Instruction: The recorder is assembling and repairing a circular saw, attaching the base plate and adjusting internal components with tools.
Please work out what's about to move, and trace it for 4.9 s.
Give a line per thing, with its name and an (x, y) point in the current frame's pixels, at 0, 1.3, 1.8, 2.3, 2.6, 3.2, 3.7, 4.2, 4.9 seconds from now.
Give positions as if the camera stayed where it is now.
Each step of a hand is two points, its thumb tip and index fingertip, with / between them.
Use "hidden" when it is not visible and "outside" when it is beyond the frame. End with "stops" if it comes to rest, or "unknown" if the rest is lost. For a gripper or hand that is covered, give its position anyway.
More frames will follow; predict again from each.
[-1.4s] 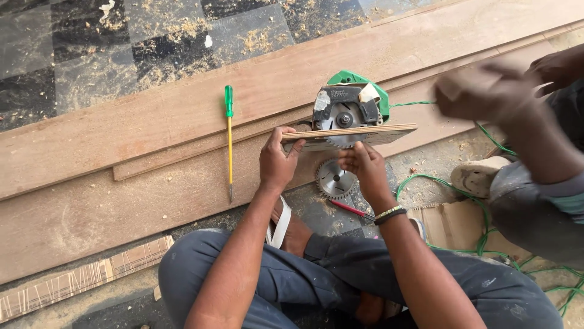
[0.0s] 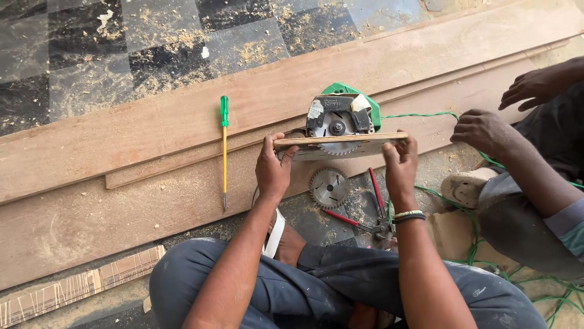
green circular saw with plywood base plate: (339, 125) (311, 161) (360, 159) (334, 175) (324, 167) (333, 180) (350, 151) (348, 157) (350, 167)
left hand: (297, 145)/(279, 134) (326, 180)/(314, 173) (344, 173)/(322, 153) (295, 185)/(292, 178) (296, 183)/(299, 178) (307, 183)/(303, 175) (316, 164)/(310, 162) (314, 172)/(307, 162) (313, 175)/(303, 164)
right hand: (390, 143)/(397, 136) (343, 116)/(350, 126) (385, 172)/(374, 174) (369, 193)/(356, 185) (372, 172)/(360, 173) (403, 122)/(373, 126) (417, 111)/(402, 109) (384, 112)/(386, 103) (395, 130)/(406, 117)

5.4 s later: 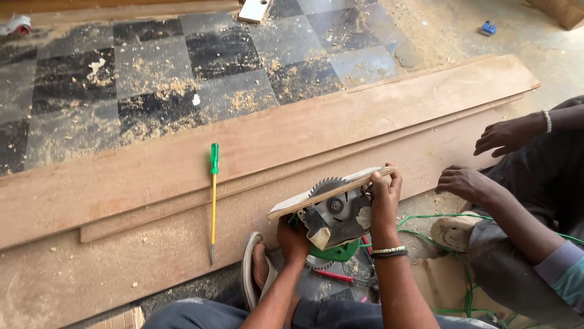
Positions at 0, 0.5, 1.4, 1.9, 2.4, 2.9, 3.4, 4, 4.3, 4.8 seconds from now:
green circular saw with plywood base plate: (335, 212) (344, 210) (343, 203) (341, 203) (341, 203) (344, 204) (341, 202) stops
right hand: (378, 175)/(387, 163) (391, 173)/(386, 169) (401, 184)/(376, 173) (396, 180)/(373, 171) (404, 181)/(374, 173) (399, 184)/(374, 173) (401, 180)/(370, 172) (399, 181)/(369, 167) (399, 180)/(367, 169) (394, 180)/(369, 171)

